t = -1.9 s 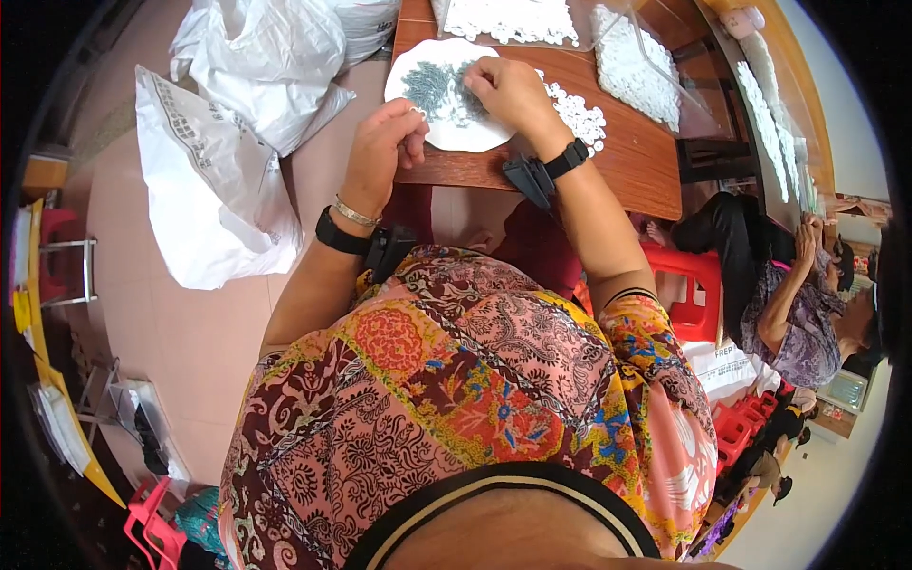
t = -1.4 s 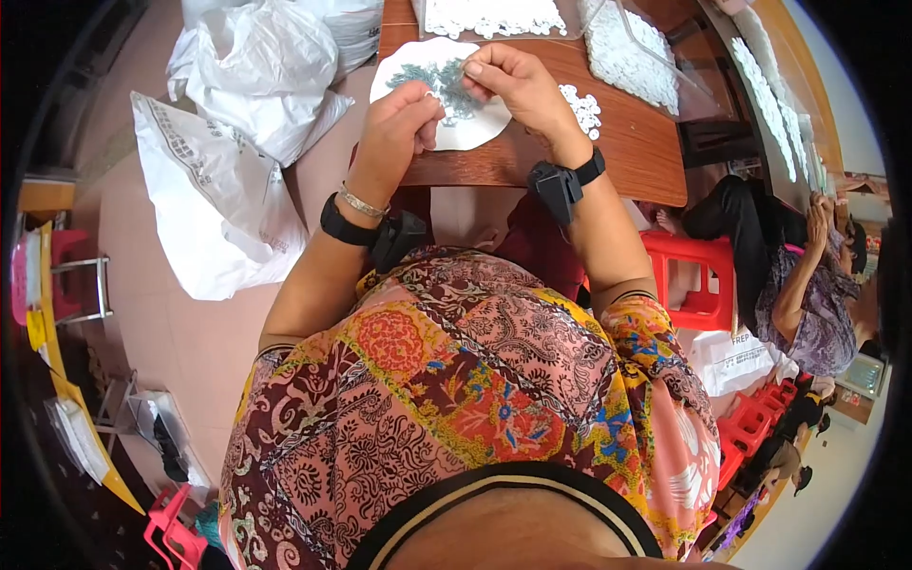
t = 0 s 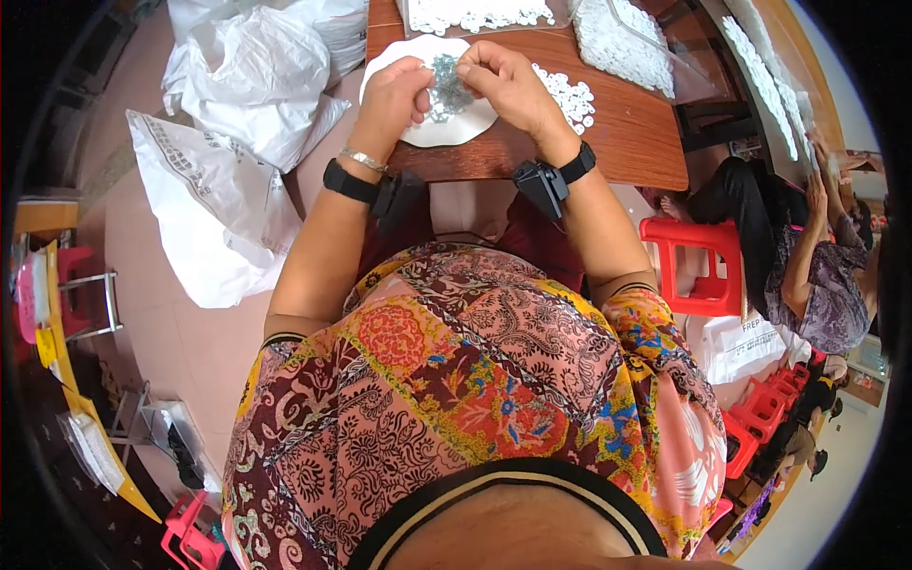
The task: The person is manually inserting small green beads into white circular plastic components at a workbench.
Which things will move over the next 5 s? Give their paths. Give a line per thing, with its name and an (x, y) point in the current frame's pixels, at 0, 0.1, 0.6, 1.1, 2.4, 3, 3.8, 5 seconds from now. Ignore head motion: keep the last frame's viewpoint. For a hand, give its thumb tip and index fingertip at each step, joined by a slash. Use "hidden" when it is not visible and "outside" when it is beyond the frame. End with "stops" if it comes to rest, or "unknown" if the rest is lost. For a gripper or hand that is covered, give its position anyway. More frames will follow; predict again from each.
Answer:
small white plastic ring: (429, 68) (433, 69) (461, 81) (505, 95) (489, 134) (454, 132) (483, 131) (476, 116)
white oval plastic component: hidden hidden hidden hidden hidden (585, 111) (546, 92) (504, 102)
tiny gray-green pin: (455, 63) (457, 65) (468, 80) (509, 94) (492, 133) hidden hidden hidden
left hand: (424, 71)/(432, 87) (432, 74)/(434, 87) (457, 84)/(461, 102) (500, 98)/(492, 117) (489, 137)/(478, 154) (452, 134)/(454, 155) (476, 132)/(480, 152) (475, 118)/(475, 140)
right hand: (459, 70)/(463, 79) (462, 65)/(469, 79) (480, 80)/(477, 79) (523, 97)/(520, 94) (500, 131)/(502, 131) (591, 116)/(595, 114) (554, 90)/(545, 80) (515, 102)/(504, 93)

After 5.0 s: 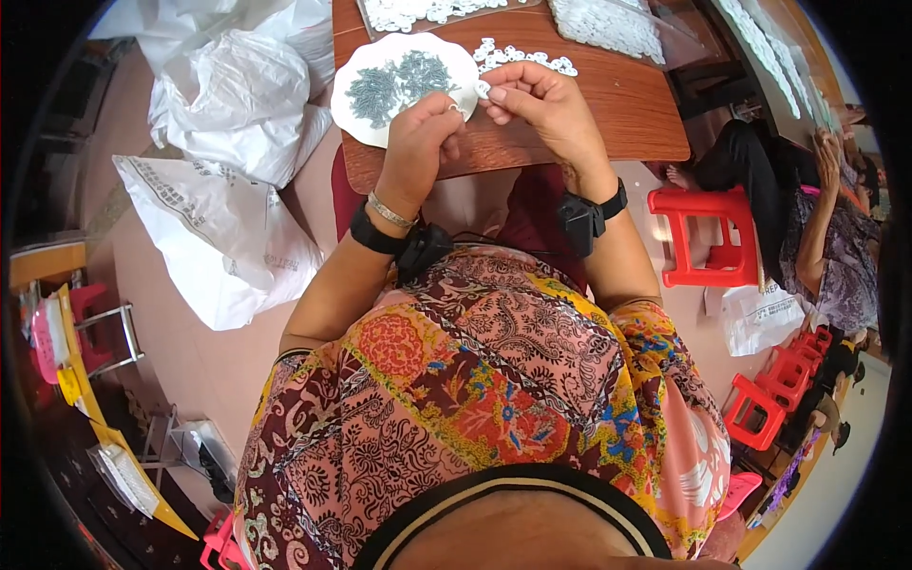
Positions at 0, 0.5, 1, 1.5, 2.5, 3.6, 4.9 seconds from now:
small white plastic ring: (456, 108) (482, 111) (480, 115) (478, 116) stops
white oval plastic component: (483, 90) (488, 89) (488, 94) (489, 95) (485, 102) stops
left hand: (455, 111)/(459, 134) (475, 113)/(476, 129) (475, 119)/(472, 134) (473, 118)/(472, 135) (473, 124)/(470, 138) (466, 122)/(478, 135) (470, 124)/(472, 142)

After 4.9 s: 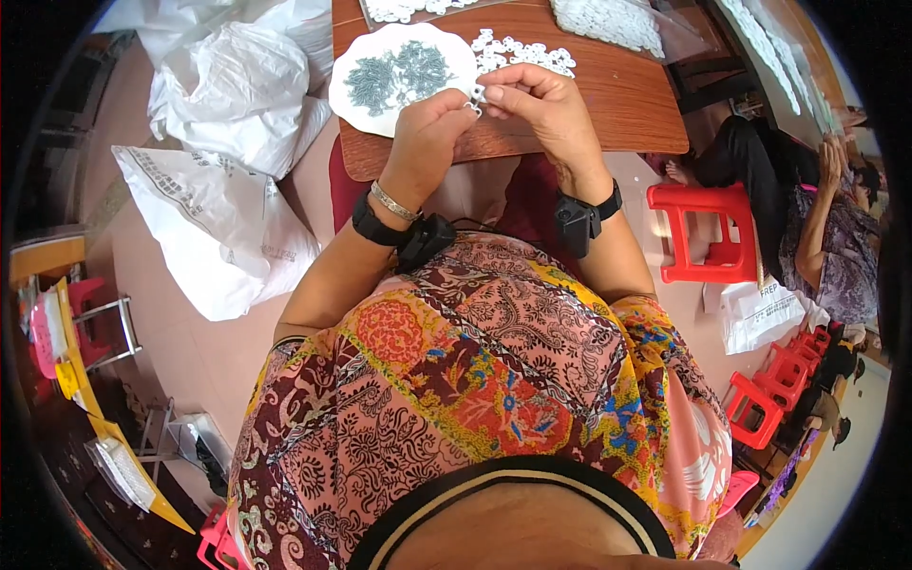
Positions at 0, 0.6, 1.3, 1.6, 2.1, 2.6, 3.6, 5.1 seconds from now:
white oval plastic component: (479, 93) (480, 99) (487, 94) (495, 93) (489, 103) (469, 123) (447, 101) hidden
left hand: (468, 111)/(470, 129) (469, 118)/(466, 130) (476, 100)/(480, 123) (483, 91)/(495, 112) (468, 95)/(483, 115) (452, 119)/(465, 142) (432, 86)/(449, 109) (366, 96)/(387, 114)
right hand: (493, 91)/(481, 83) (493, 97)/(481, 89) (490, 111)/(486, 87) (496, 112)/(493, 83) (486, 118)/(485, 93) (465, 130)/(460, 113) (447, 112)/(447, 90) (573, 80)/(574, 76)

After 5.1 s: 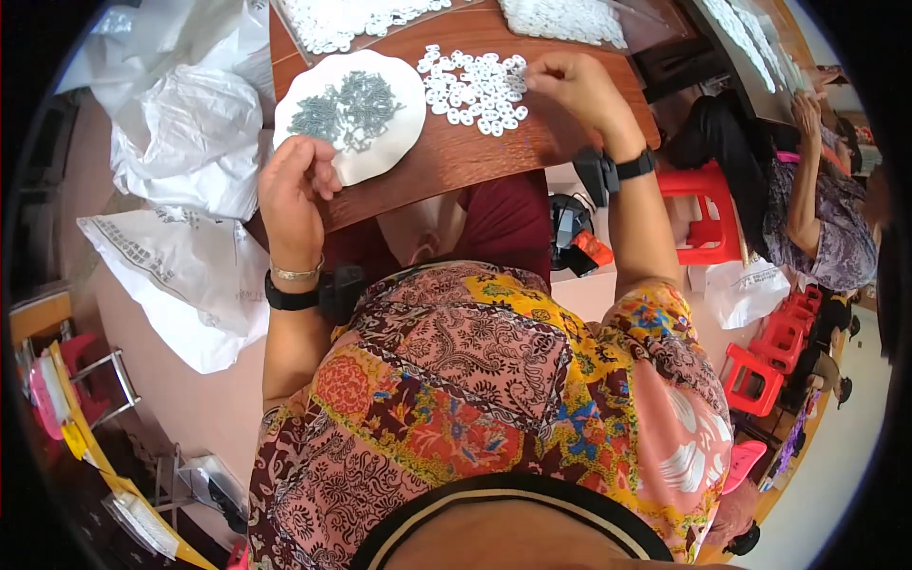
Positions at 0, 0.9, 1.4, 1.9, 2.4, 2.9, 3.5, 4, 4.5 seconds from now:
small white plastic ring: hidden hidden (433, 40) (378, 126) (380, 142) (357, 153) (333, 165) (355, 122) (354, 114)
left hand: (305, 143)/(330, 156) (320, 163)/(344, 179) (324, 164)/(345, 180) (351, 152)/(376, 166) (362, 142)/(377, 157) (336, 172)/(348, 188) (332, 167)/(346, 181) (351, 126)/(355, 127) (348, 116)/(364, 127)
right hand: (527, 79)/(528, 74) (429, 44)/(424, 36) (438, 41)/(439, 35) (388, 121)/(379, 117) (386, 153)/(382, 136) (373, 133)/(369, 125) (367, 112)/(371, 108) (364, 95)/(381, 109) (361, 107)/(376, 120)

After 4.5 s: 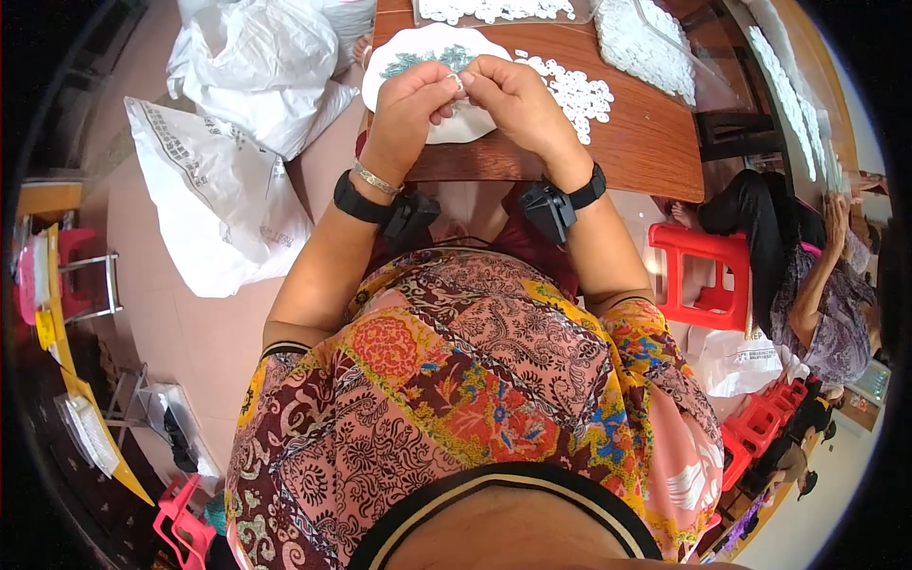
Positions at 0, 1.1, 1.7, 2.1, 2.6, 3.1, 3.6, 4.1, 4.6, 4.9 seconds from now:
small white plastic ring: (456, 81) (457, 79) (445, 71) (454, 80) (443, 73) (422, 64) (404, 101) (401, 109) (402, 105) (435, 87)
left hand: (451, 81)/(460, 96) (453, 81)/(457, 92) (441, 72)/(452, 88) (451, 83)/(456, 95) (433, 70)/(447, 86) (411, 62)/(425, 74) (395, 101)/(410, 115) (398, 114)/(410, 124) (401, 111)/(413, 122) (431, 91)/(441, 104)
right hand: (463, 78)/(469, 95) (459, 73)/(465, 89) (463, 72)/(466, 86) (456, 76)/(463, 92) (457, 84)/(460, 89) (470, 69)/(478, 70) (460, 94)/(460, 93) (448, 99)/(447, 94) (455, 87)/(456, 83) (463, 74)/(455, 70)

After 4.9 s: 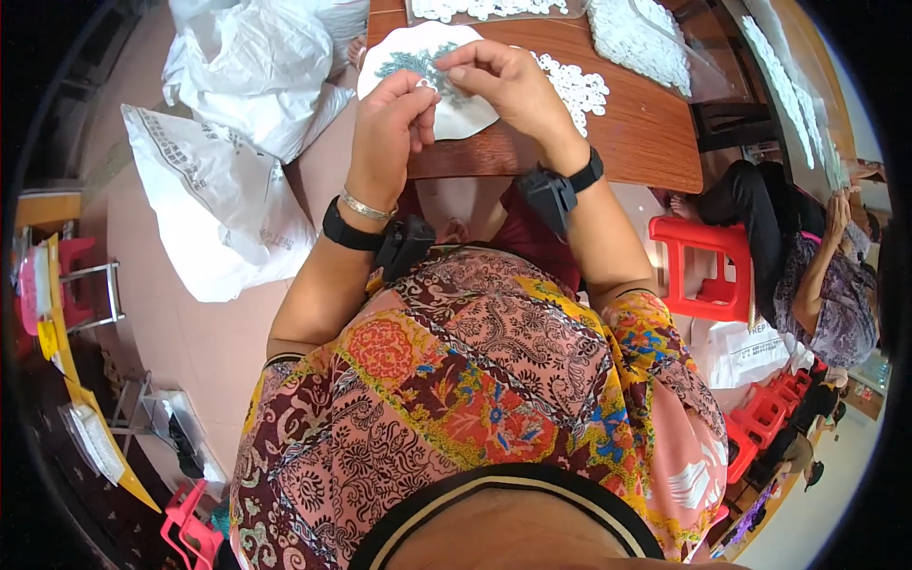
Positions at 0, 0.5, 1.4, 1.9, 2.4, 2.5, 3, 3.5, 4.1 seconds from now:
small white plastic ring: (426, 85) (447, 86) (453, 91) (452, 91) (451, 94) (451, 96) (449, 99) (393, 90) (393, 81)
tiny gray-green pin: (440, 68) (460, 79) (461, 83) (457, 87) (457, 90) (455, 91) hidden hidden hidden
left hand: (422, 89)/(433, 102) (447, 93)/(450, 107) (454, 99)/(453, 115) (453, 100)/(452, 117) (451, 104)/(452, 118) (453, 105)/(453, 117) (451, 104)/(458, 121) (398, 91)/(410, 101) (386, 91)/(393, 96)
right hand: (454, 72)/(446, 69) (471, 71)/(464, 82) (468, 80)/(466, 91) (465, 84)/(464, 95) (462, 89)/(464, 99) (461, 91)/(464, 101) (458, 97)/(463, 97) (545, 261)/(517, 223) (601, 311)/(592, 270)

